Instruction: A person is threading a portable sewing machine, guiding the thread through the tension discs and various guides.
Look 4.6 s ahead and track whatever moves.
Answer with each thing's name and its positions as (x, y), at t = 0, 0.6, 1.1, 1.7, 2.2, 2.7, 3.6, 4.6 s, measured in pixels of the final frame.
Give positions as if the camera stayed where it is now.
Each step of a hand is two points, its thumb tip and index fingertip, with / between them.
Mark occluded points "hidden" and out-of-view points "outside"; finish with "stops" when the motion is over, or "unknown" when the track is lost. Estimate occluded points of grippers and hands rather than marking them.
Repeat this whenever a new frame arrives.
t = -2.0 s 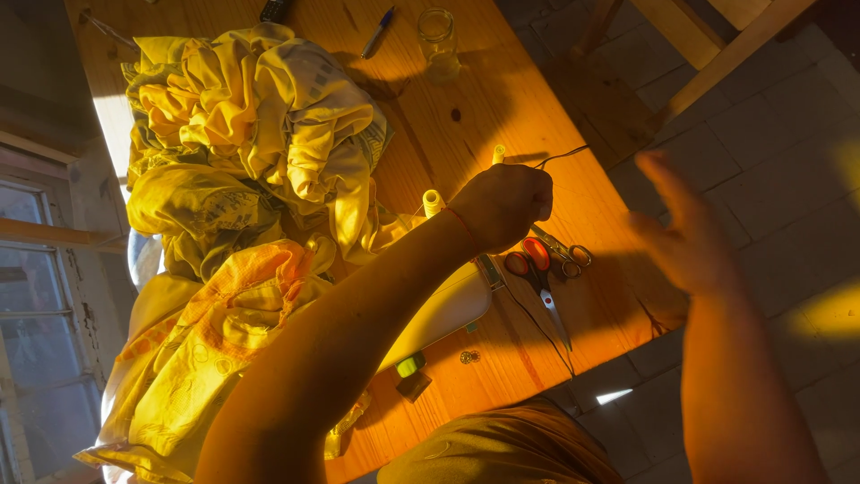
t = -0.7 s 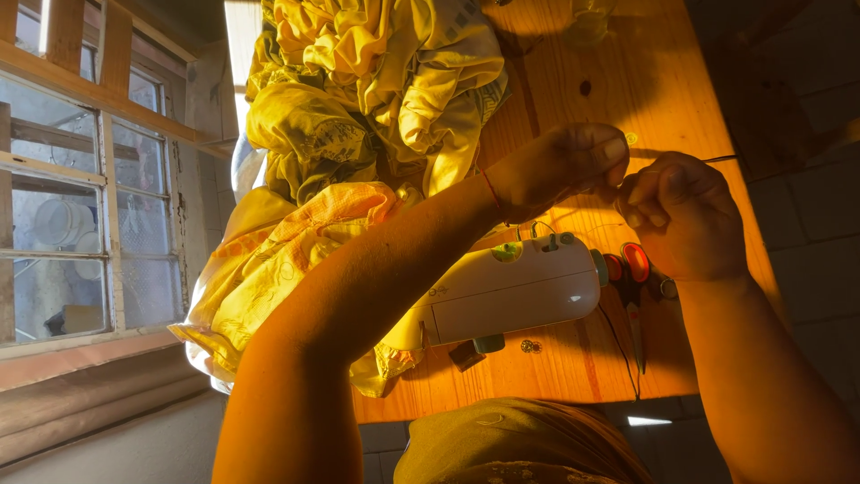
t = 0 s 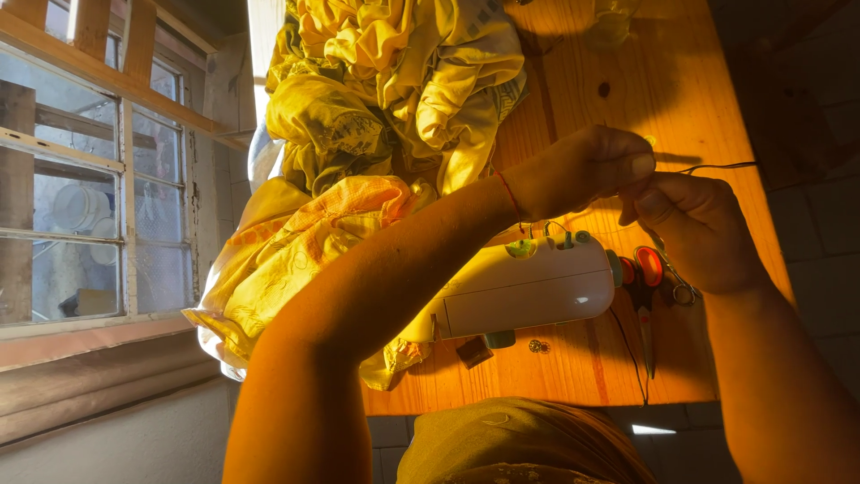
white thread spool: (548, 176) (548, 176) hidden hidden hidden hidden (690, 345) (608, 348)
thin strand of thread: hidden hidden hidden hidden hidden (664, 323) (629, 325) hidden
left hand: (655, 164)/(633, 196) (680, 216)/(672, 210) (687, 202)/(673, 192) (684, 193)/(656, 196) (679, 183)/(663, 186) (668, 203)/(642, 199) (649, 234)/(619, 234) (647, 240)/(618, 240)
right hand: (644, 193)/(632, 222) (725, 239)/(752, 208) (663, 299)/(664, 290) (601, 184)/(613, 189) (656, 135)/(668, 99) unknown

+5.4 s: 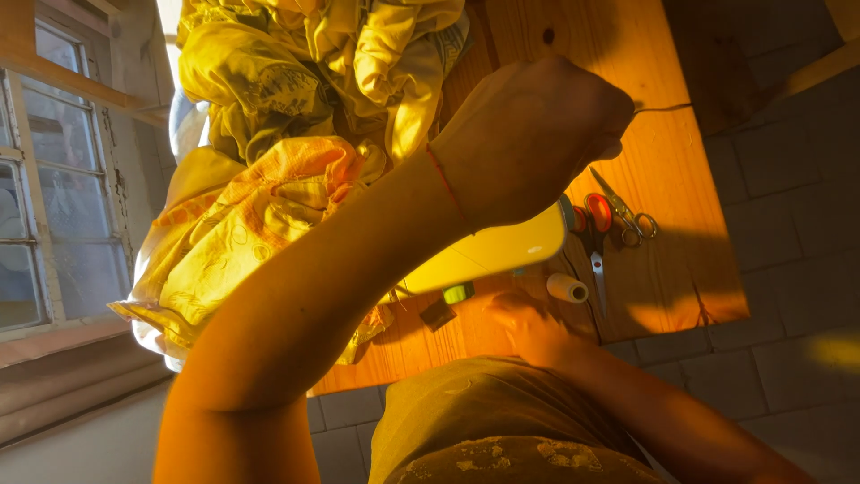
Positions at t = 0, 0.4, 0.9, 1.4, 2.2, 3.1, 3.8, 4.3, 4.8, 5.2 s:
thin strand of thread: hidden (479, 220) (473, 228) (470, 228) hidden hidden hidden (453, 239) (456, 244) (447, 244)
left hand: (603, 138)/(581, 141) (533, 125)/(521, 129) (492, 138)/(504, 129) (496, 140)/(503, 133) (491, 145)/(498, 147) (515, 172)/(520, 177) (496, 179)/(503, 183) (370, 235)/(374, 234) (379, 230)/(377, 231) (382, 227)/(379, 232)
right hand: (517, 325)/(500, 320) (536, 179)/(539, 172) (527, 164)/(527, 165) (531, 172)/(518, 172) (531, 177)/(518, 179) (525, 175)/(516, 161) (519, 185)/(513, 171) (512, 290)/(562, 306) (470, 280)/(525, 284) (481, 271)/(541, 280)

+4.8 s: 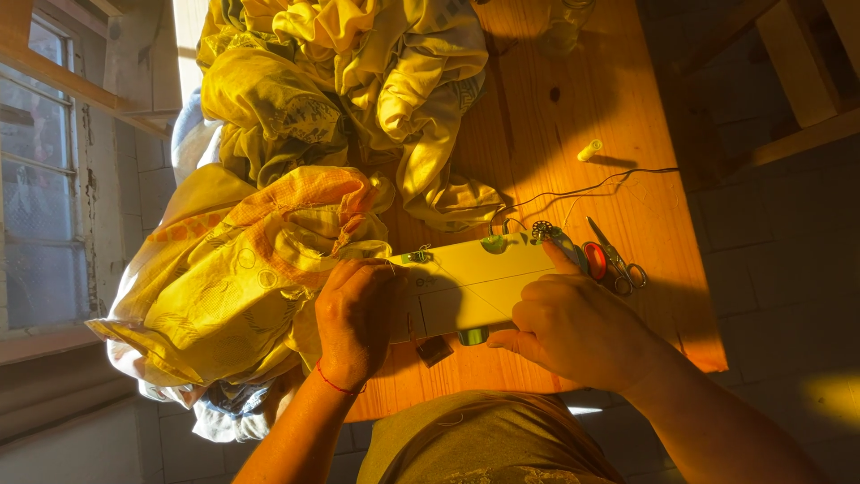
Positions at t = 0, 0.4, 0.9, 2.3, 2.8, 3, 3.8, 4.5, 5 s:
thin strand of thread: (477, 293) (469, 293) (563, 213) hidden (556, 211) (576, 204) (552, 204) (554, 218) (554, 225)
left hand: (400, 274)/(400, 275) (405, 271)/(403, 276) (400, 273)/(402, 275) (569, 219)/(574, 224) (492, 225)/(503, 224) (508, 235)/(510, 244) (522, 212)/(529, 213) (516, 217)/(521, 219) (514, 224)/(519, 231)
right hand: (491, 331)/(544, 339) (505, 325)/(563, 338) (562, 230)/(575, 254) (524, 229)/(530, 247) (642, 170)/(605, 192) (674, 165)/(638, 185) (577, 214)/(574, 206) (583, 217)/(584, 220) (581, 228)/(580, 231)

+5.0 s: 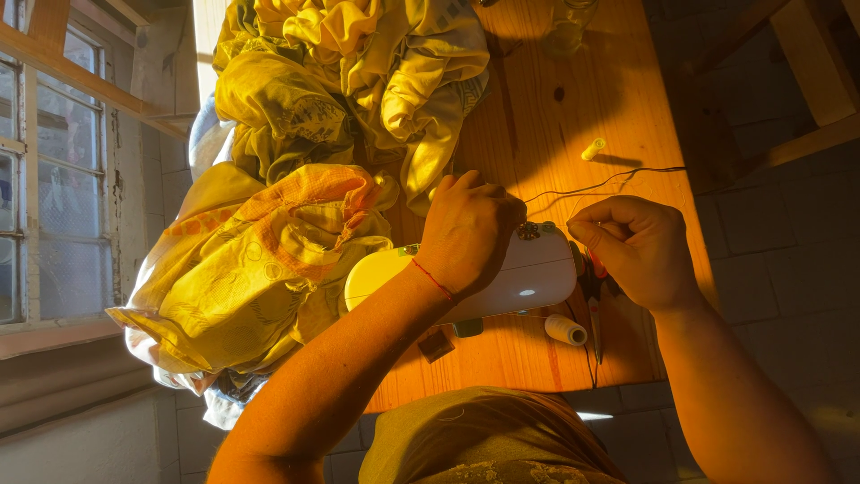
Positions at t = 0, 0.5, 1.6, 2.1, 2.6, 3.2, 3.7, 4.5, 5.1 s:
thin strand of thread: (551, 222) (551, 220) (553, 239) (510, 226) (501, 215) (546, 241) (494, 228) (519, 219) (548, 238)
left hand: (512, 221)/(517, 227) (512, 219)/(514, 226) (501, 221)/(506, 222) (489, 231)/(495, 226) (469, 235)/(480, 230) (475, 245)/(475, 247) (444, 273)/(446, 268) (477, 221)/(481, 220) (471, 249)/(474, 254)
right hand: (578, 225)/(577, 228) (577, 225)/(576, 226) (573, 251)/(569, 257) (539, 234)/(539, 249) (516, 204)/(518, 205) (573, 240)/(571, 247) (506, 222)/(511, 224) (543, 213)/(547, 216) (568, 241)/(572, 246)

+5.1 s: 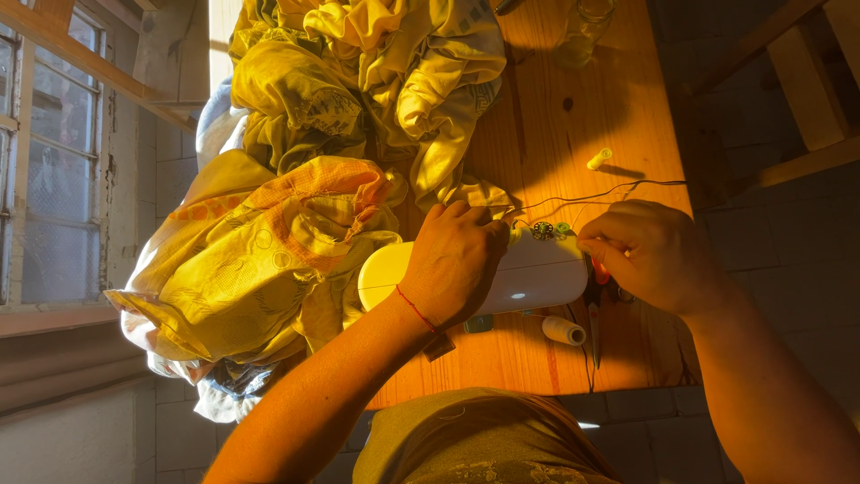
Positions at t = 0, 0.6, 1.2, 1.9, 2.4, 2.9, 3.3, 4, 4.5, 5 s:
thin strand of thread: (564, 237) (515, 216) (568, 241) (536, 215) (530, 240) (529, 218) (561, 239) (525, 219) (558, 228) (554, 222)
left hand: (488, 243)/(490, 249) (487, 259)/(487, 250) (499, 267)/(498, 259) (488, 274)/(484, 266) (500, 277)/(496, 264) (482, 277)/(484, 263) (499, 263)/(530, 240) (474, 261)/(497, 245) (505, 258)/(534, 235) (516, 252)/(528, 232)
right hand: (582, 241)/(586, 245) (523, 211)/(534, 214) (579, 252)/(588, 258) (561, 199)/(567, 209) (544, 250)/(561, 260) (538, 198)/(554, 203) (571, 245)/(585, 254) (535, 202)/(544, 212) (562, 226)/(579, 235) (557, 230)/(567, 259)

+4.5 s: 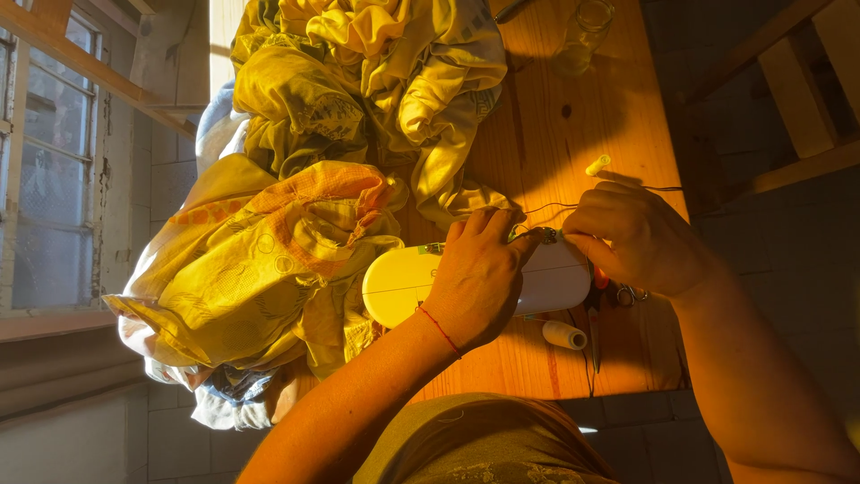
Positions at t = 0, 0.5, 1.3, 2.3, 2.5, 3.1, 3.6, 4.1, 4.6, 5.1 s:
thin strand of thread: (560, 234) (557, 228) (551, 218) (555, 240) (556, 241) hidden hidden hidden hidden hidden
left hand: (509, 264)/(537, 241) (519, 258)/(532, 238) (513, 257)/(526, 238) (524, 263)/(538, 258) (522, 259)/(535, 252) (531, 232)/(531, 232) (531, 224)/(522, 241) (533, 222)/(523, 240) (537, 227)/(525, 239) (543, 229)/(532, 240)
right hand: (564, 232)/(582, 241) (560, 236)/(571, 265) (570, 209)/(566, 204) (571, 249)/(553, 244) (572, 245)/(559, 240) (563, 248)/(564, 223) (559, 267)/(562, 226) (556, 271)/(562, 223) (558, 268)/(562, 219) (562, 264)/(566, 224)

